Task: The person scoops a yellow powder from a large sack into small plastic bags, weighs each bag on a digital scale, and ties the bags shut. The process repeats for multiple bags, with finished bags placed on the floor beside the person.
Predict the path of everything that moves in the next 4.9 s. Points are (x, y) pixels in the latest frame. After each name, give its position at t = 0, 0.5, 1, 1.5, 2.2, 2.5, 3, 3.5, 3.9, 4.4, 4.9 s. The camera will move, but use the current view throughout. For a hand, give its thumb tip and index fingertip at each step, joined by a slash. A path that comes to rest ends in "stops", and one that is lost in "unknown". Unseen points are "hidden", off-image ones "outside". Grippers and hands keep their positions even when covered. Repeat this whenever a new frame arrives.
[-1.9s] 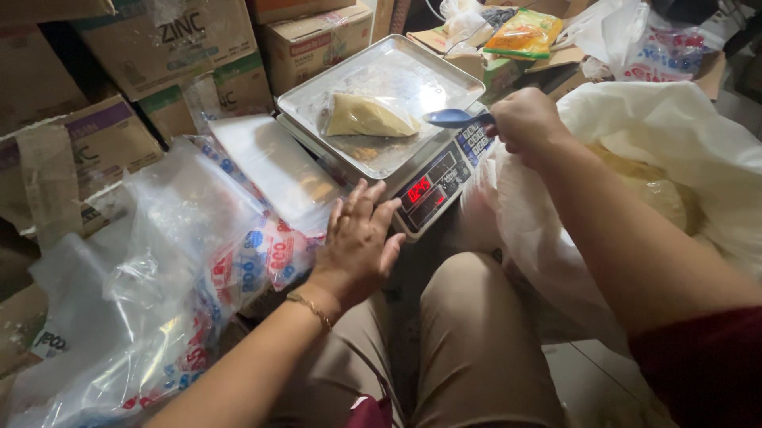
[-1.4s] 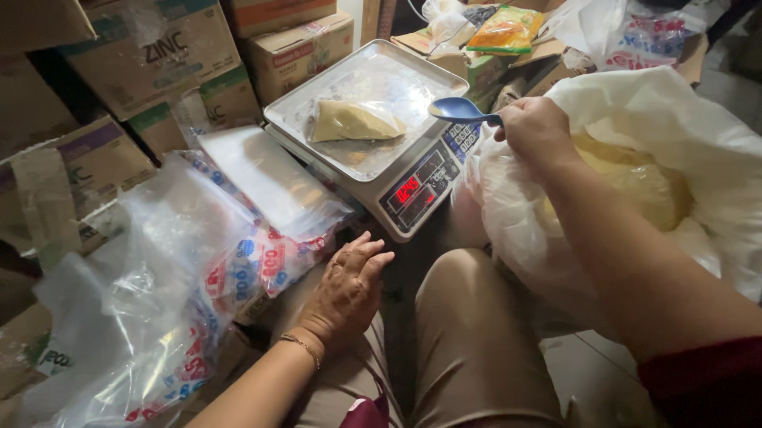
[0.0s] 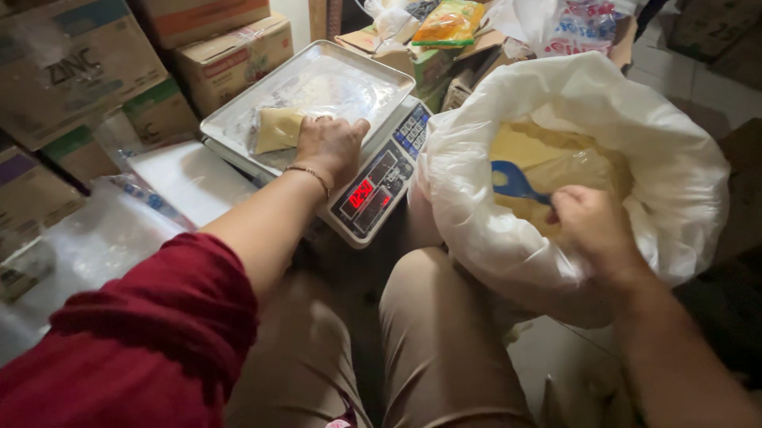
blue plastic scoop: (519, 184) (529, 226) stops
small plastic bag of yellow powder: (286, 130) (280, 132) (320, 85) (327, 181) (353, 250) (439, 289) (467, 337) (479, 332) (481, 329) (468, 336) (489, 293)
left hand: (350, 143)/(360, 139) (348, 124)/(352, 130) (314, 56)/(311, 61) (333, 110)/(331, 109) (341, 187)/(338, 188) (400, 227)/(387, 220) (458, 304)/(427, 276) (471, 273)/(470, 249) (501, 268)/(501, 259) (504, 297)/(503, 278) (496, 292)/(485, 293)
right hand: (560, 197)/(551, 204) (535, 190)/(535, 185) (516, 166)/(509, 160) (420, 129)/(408, 80) (423, 210)/(415, 204) (484, 218)/(478, 213) (529, 291)/(531, 275) (546, 281)/(540, 268) (487, 283)/(469, 254) (445, 285)/(443, 275) (494, 240)/(491, 247)

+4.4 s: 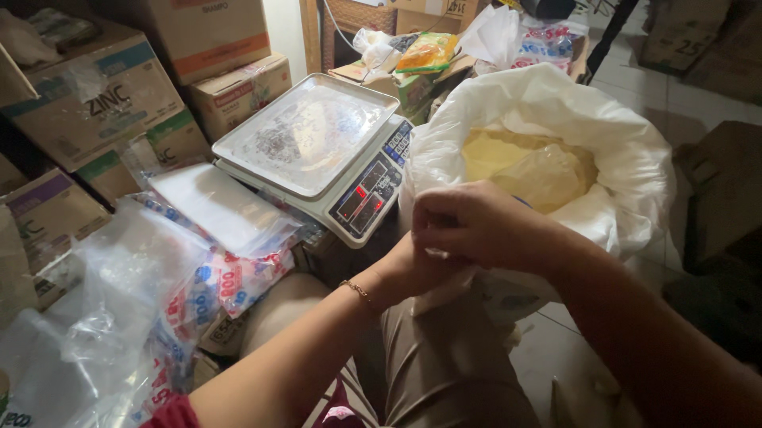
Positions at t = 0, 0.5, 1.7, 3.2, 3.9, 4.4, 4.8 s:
small plastic bag of yellow powder: (448, 288) (461, 247) hidden (436, 280) (449, 285) (442, 292) (431, 273)
left hand: (480, 260)/(480, 246) (467, 245)/(459, 249) (375, 222)/(387, 238) (450, 262)/(456, 224) (469, 243)/(476, 260) (459, 249)/(464, 261) (442, 250)/(432, 247)
right hand: (423, 240)/(423, 235) (465, 207)/(465, 216) (361, 234)/(360, 234) (442, 226)/(432, 241) (497, 212)/(485, 212) (468, 255)/(470, 246) (469, 232)/(473, 251)

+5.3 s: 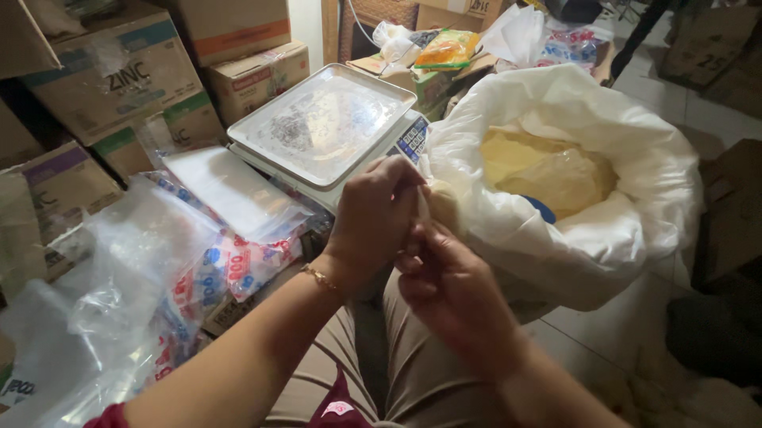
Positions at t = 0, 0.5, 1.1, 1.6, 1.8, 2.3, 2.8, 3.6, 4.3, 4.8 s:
small plastic bag of yellow powder: (441, 209) (464, 213) (479, 255) (456, 264) (447, 265) (459, 280) (456, 294) (453, 292) (458, 301) (463, 288)
left hand: (412, 181)/(414, 180) (388, 156)/(399, 162) (433, 193)/(439, 187) (444, 211)/(444, 208) (435, 214)/(440, 216) (453, 233)/(454, 232) (460, 239)/(465, 234) (466, 254)/(468, 230) (458, 239)/(461, 230) (468, 256)/(466, 254)
right hand: (432, 229)/(420, 233) (423, 160)/(407, 159) (465, 200)/(440, 185) (467, 216)/(464, 219) (465, 229)/(461, 220) (466, 227)/(467, 219) (466, 247)/(472, 233) (477, 254)/(474, 245) (468, 252)/(480, 246) (479, 241)/(492, 240)

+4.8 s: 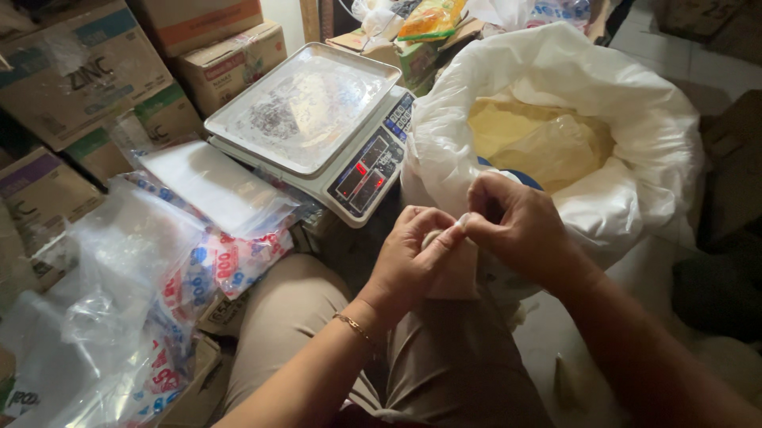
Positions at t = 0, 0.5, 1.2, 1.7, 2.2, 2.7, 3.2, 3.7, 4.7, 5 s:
small plastic bag of yellow powder: (452, 269) (452, 271) (460, 279) (460, 279) (465, 272) (471, 282) (456, 265) (538, 284) (618, 355) (587, 316)
left hand: (456, 235)/(455, 233) (460, 244)/(452, 228) (463, 243)/(453, 229) (458, 249)/(456, 235) (477, 246)/(460, 227) (475, 250)/(462, 236) (468, 298)/(447, 245) (545, 282)/(555, 251) (614, 343)/(625, 316) (603, 341)/(614, 313)
right hand: (467, 219)/(480, 216) (463, 220)/(457, 222) (474, 213)/(474, 214) (464, 225)/(462, 243) (475, 219)/(473, 231) (480, 218)/(484, 232) (484, 222)/(478, 229) (596, 277)/(548, 262) (651, 363)/(640, 362) (632, 335)/(619, 334)

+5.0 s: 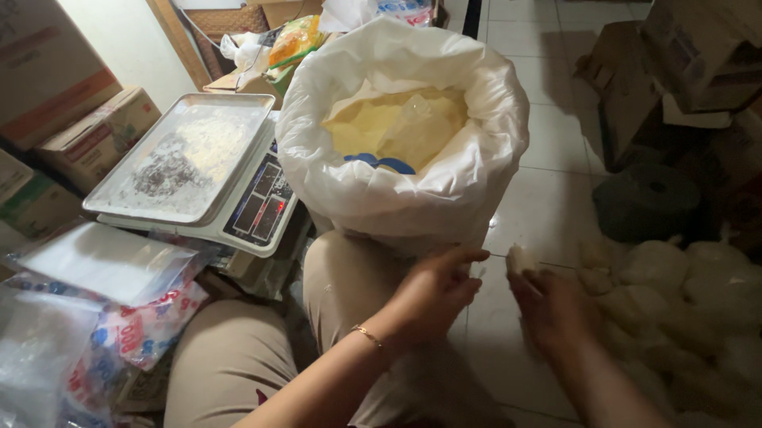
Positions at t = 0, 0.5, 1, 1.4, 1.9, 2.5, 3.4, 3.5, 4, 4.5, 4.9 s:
small clear plastic bag: hidden hidden (65, 278) (66, 265) (104, 244) (183, 275) (212, 277) (210, 274) (206, 301) (225, 287) (229, 285)
left hand: (479, 287)/(485, 259) (367, 256)/(369, 235) (176, 304)/(172, 289) (158, 290)/(152, 283) (90, 248)/(98, 241) (230, 255)/(267, 281) (216, 268)/(205, 250) (220, 276)/(203, 251) (211, 247)/(201, 230) (223, 252)/(237, 249) (233, 259)/(238, 254)
right hand: (526, 272)/(521, 275) (404, 238)/(389, 233) (266, 281)/(253, 282) (255, 285)/(244, 286) (236, 277)/(227, 275) (240, 287)/(252, 269) (252, 278)/(240, 260) (247, 259)/(250, 247) (239, 266)/(242, 261) (357, 132)/(359, 134) (392, 173)/(404, 166)

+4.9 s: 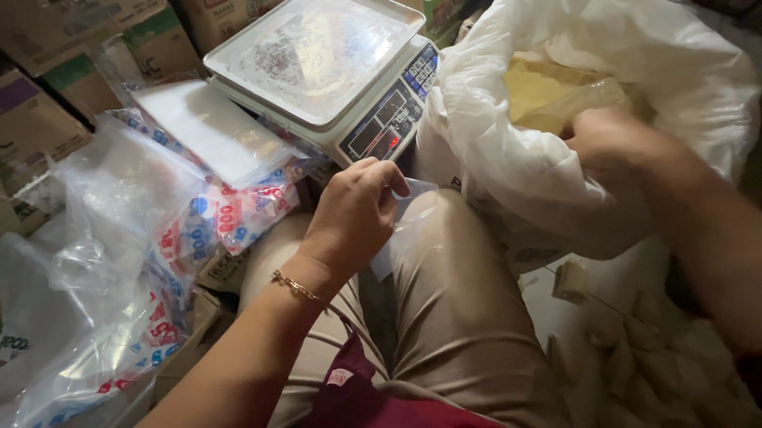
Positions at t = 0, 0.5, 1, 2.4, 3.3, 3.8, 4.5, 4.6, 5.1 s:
blue plastic scoop: hidden (529, 99) (517, 109) (625, 76) (661, 62) (679, 38) (595, 70) (573, 75) (530, 102)
small clear plastic bag: (405, 224) (397, 208) (415, 166) (549, 95) (544, 107) (547, 105) (552, 92) (552, 91) (535, 82)
left hand: (392, 190)/(399, 187) (386, 183)/(399, 174) (399, 160)/(411, 143) (530, 67)/(532, 71) (547, 63)/(544, 67) (556, 53)/(558, 55) (546, 61)/(547, 47) (539, 55)/(551, 41) (520, 50)/(525, 59)
right hand: (549, 156)/(559, 153) (557, 114)/(554, 114) (532, 130)/(516, 138) (646, 91)/(620, 94) (690, 63)/(655, 69) (683, 56)/(653, 34) (615, 73)/(599, 68) (580, 91)/(573, 91) (572, 131)/(588, 81)

